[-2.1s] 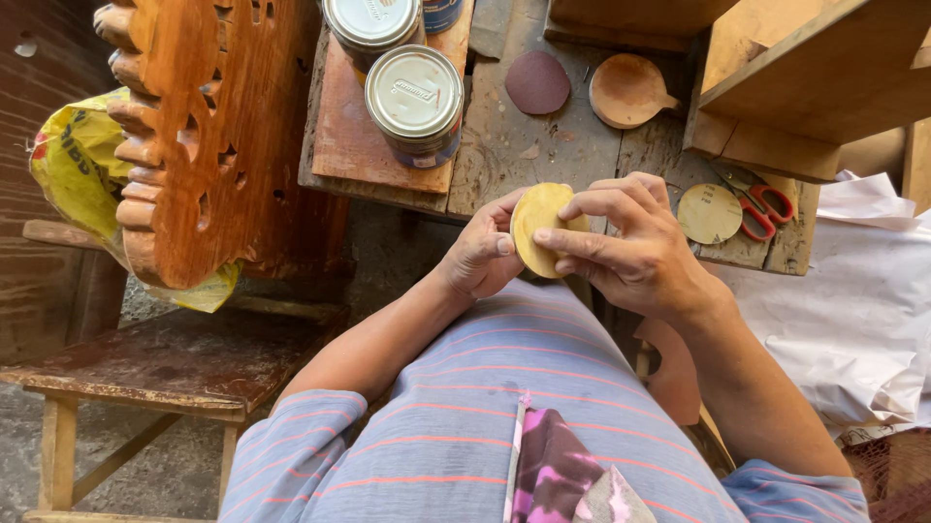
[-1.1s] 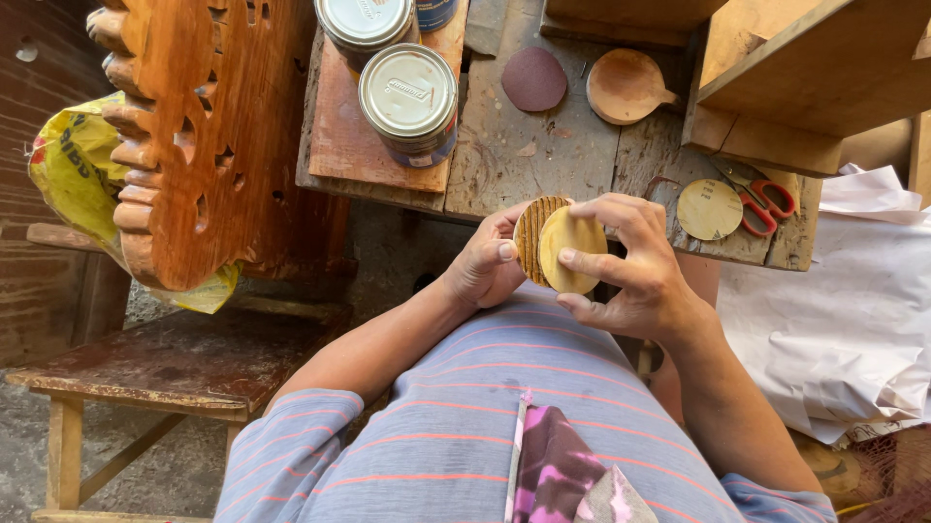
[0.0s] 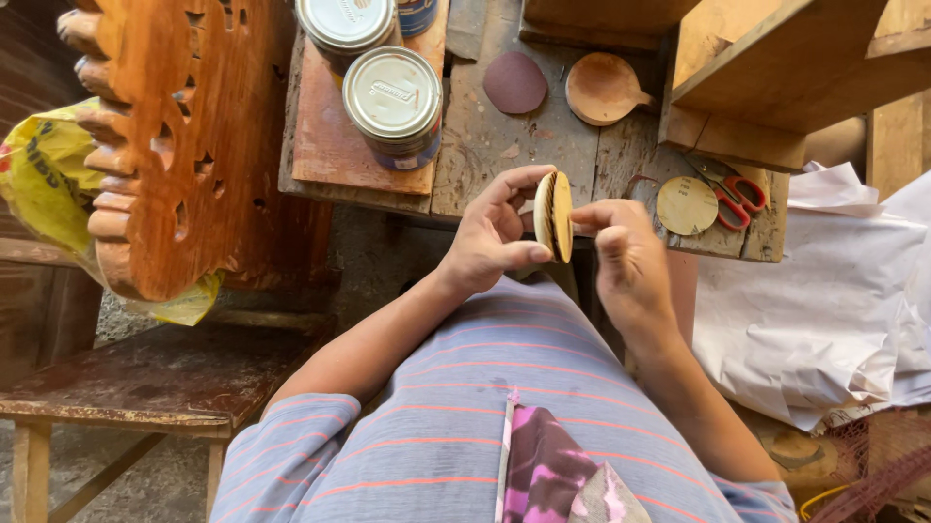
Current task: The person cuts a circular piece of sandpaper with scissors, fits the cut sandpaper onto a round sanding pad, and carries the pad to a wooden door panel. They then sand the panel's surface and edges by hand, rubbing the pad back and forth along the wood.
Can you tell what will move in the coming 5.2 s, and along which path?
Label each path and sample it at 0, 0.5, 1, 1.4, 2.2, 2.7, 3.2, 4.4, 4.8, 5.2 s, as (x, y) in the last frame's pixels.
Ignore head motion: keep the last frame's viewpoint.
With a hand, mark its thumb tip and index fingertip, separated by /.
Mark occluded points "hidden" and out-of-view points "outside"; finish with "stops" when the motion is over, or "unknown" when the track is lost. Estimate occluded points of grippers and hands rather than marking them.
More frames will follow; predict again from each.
round sanding pad with ridged brown face: (544, 216) (519, 221) (524, 227) (519, 256) (523, 245) (515, 230) (513, 231) (530, 208) (502, 190) (506, 181)
round yellow pad with amber face: (561, 216) (550, 238) (584, 242) (559, 240) (601, 248) (574, 263) (602, 248) (583, 231) (603, 193) (588, 181)
left hand: (542, 258)/(549, 173) (497, 237)/(551, 192) (484, 230)/(535, 192) (500, 243)/(547, 203) (478, 243)/(539, 204) (469, 232)/(527, 193) (469, 232)/(521, 188) (495, 181)/(513, 173) (474, 161)/(488, 157) (489, 147)/(490, 147)
right hand: (605, 230)/(584, 219) (535, 293)/(529, 252) (573, 286)/(565, 245) (542, 298)/(529, 239) (582, 300)/(566, 246) (565, 307)/(550, 253) (563, 304)/(552, 244) (569, 272)/(561, 228) (632, 178)/(592, 182) (620, 143)/(599, 184)

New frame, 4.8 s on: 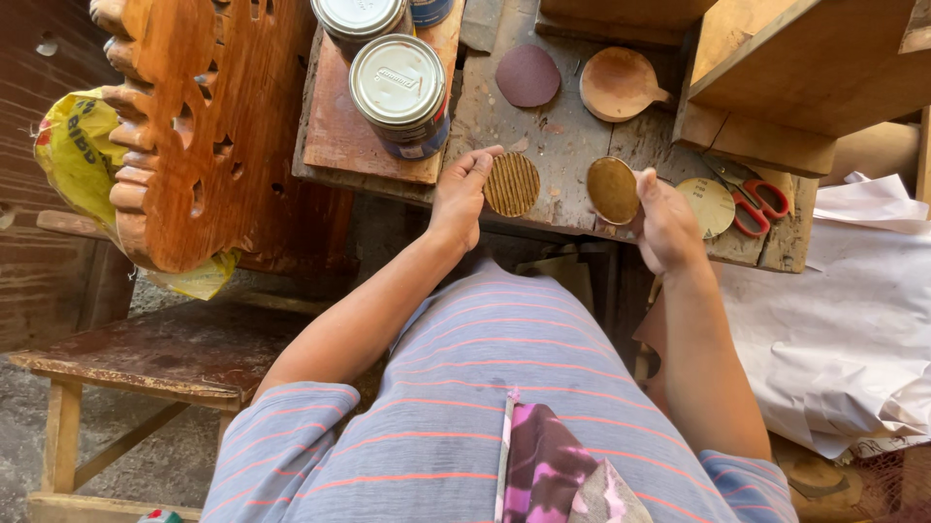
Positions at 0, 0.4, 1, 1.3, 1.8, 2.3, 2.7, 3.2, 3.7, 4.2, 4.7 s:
round yellow pad with amber face: (612, 190) (602, 179) (596, 176) (596, 176) (596, 176) (596, 176) (596, 176) (596, 176) (596, 176) hidden hidden
maroon sandpaper disc with pale backing: (528, 76) (528, 76) (528, 76) (535, 66) (638, 199) (583, 222) (522, 80) (517, 78) (517, 78) hidden hidden
left hand: (486, 155)/(501, 152) (501, 140)/(504, 141) (542, 113)/(514, 33) (543, 107)/(527, 26) (629, 222)/(643, 149) (563, 209)/(579, 192) (509, 77)/(496, 43) (482, 162)/(485, 179) (290, 311)/(353, 231) (183, 516)/(190, 421) outside
right hand: (643, 176)/(603, 179) (636, 141)/(615, 183) (623, 208)/(653, 181) (692, 250)/(731, 228) (633, 199)/(644, 185) (588, 212)/(595, 194) (712, 220)/(736, 210) (705, 232)/(706, 246) (391, 366)/(338, 310) (285, 477)/(237, 472) (191, 477)/(204, 472)

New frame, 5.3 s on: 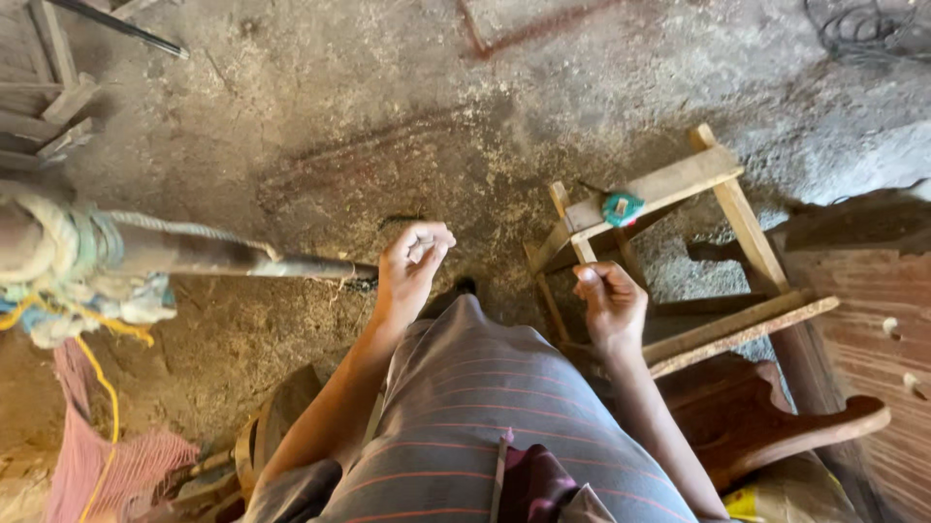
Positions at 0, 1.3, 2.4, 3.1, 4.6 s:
left hand: (443, 242)/(445, 238) outside outside (448, 132)/(462, 161) outside
right hand: (579, 273)/(579, 273) outside outside (397, 119)/(388, 141) outside

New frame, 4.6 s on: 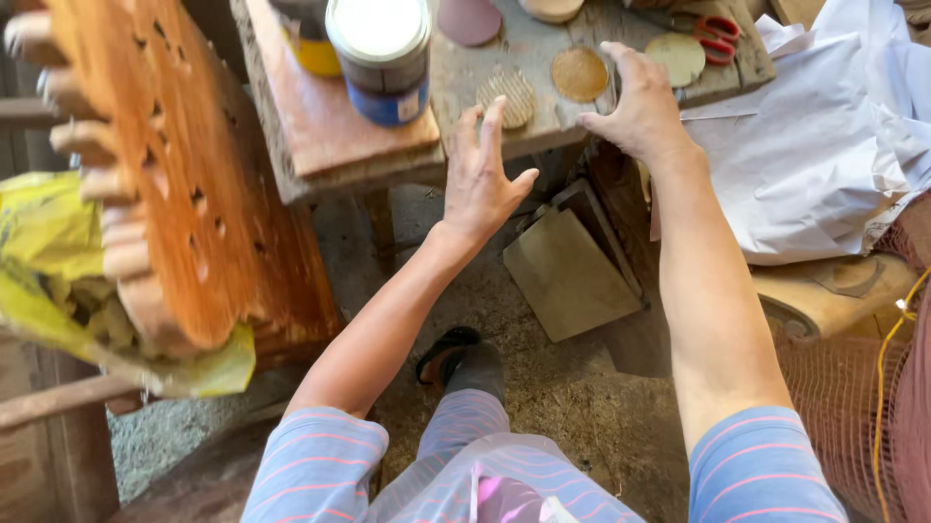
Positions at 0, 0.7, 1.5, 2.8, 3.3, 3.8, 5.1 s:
round sanding pad with ridged brown face: (508, 102) (508, 102) outside outside outside outside outside
round yellow pad with amber face: (579, 74) (579, 74) outside outside outside outside outside
left hand: (531, 176)/(498, 100) (525, 153)/(495, 58) outside outside outside outside outside
right hand: (581, 126)/(606, 47) (576, 143)/(597, 56) outside outside outside outside outside

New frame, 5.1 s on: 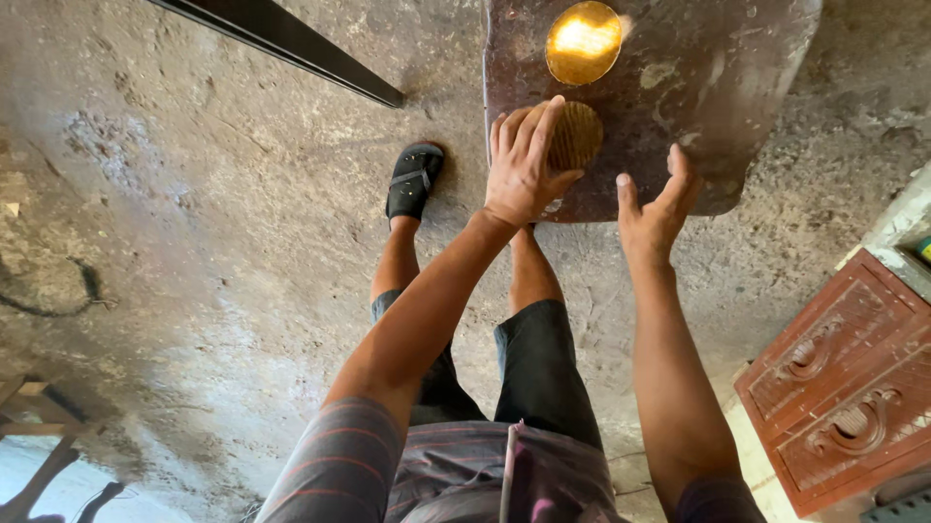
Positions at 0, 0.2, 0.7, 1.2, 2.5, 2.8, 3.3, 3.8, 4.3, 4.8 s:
round sanding pad with ridged brown face: (572, 135) (595, 116) stops
left hand: (589, 171)/(565, 76) (584, 185)/(544, 95) (372, 270)/(416, 275) outside outside outside outside outside outside outside
right hand: (612, 150)/(683, 104) (612, 172)/(674, 131) (337, 309)/(289, 291) outside outside outside outside outside outside outside

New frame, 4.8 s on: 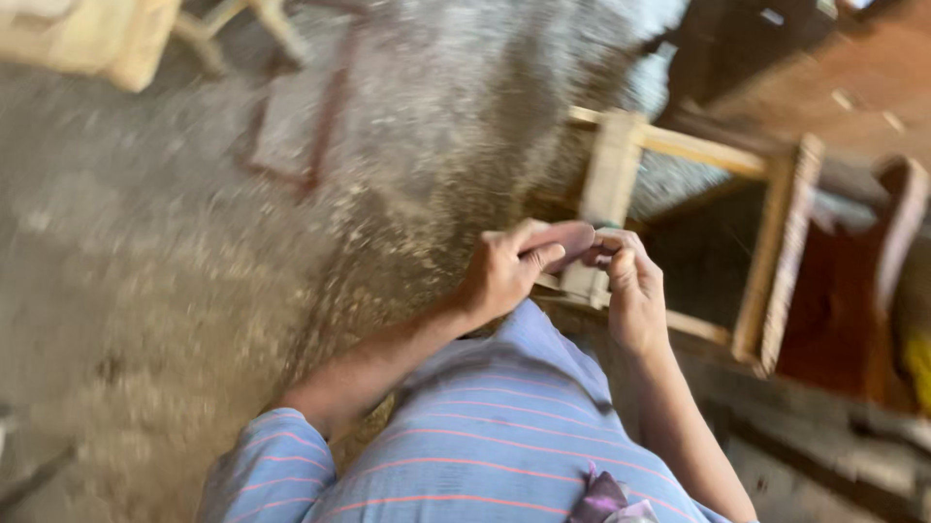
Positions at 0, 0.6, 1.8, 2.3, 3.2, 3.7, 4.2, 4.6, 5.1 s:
maroon sandpaper disc with pale backing: (561, 243) (242, 226) outside outside outside outside outside hidden hidden
left hand: (563, 252)/(569, 232) (179, 229)/(166, 217) outside outside outside outside outside outside outside
right hand: (604, 252)/(589, 239) (211, 210)/(208, 207) outside outside outside outside outside outside outside

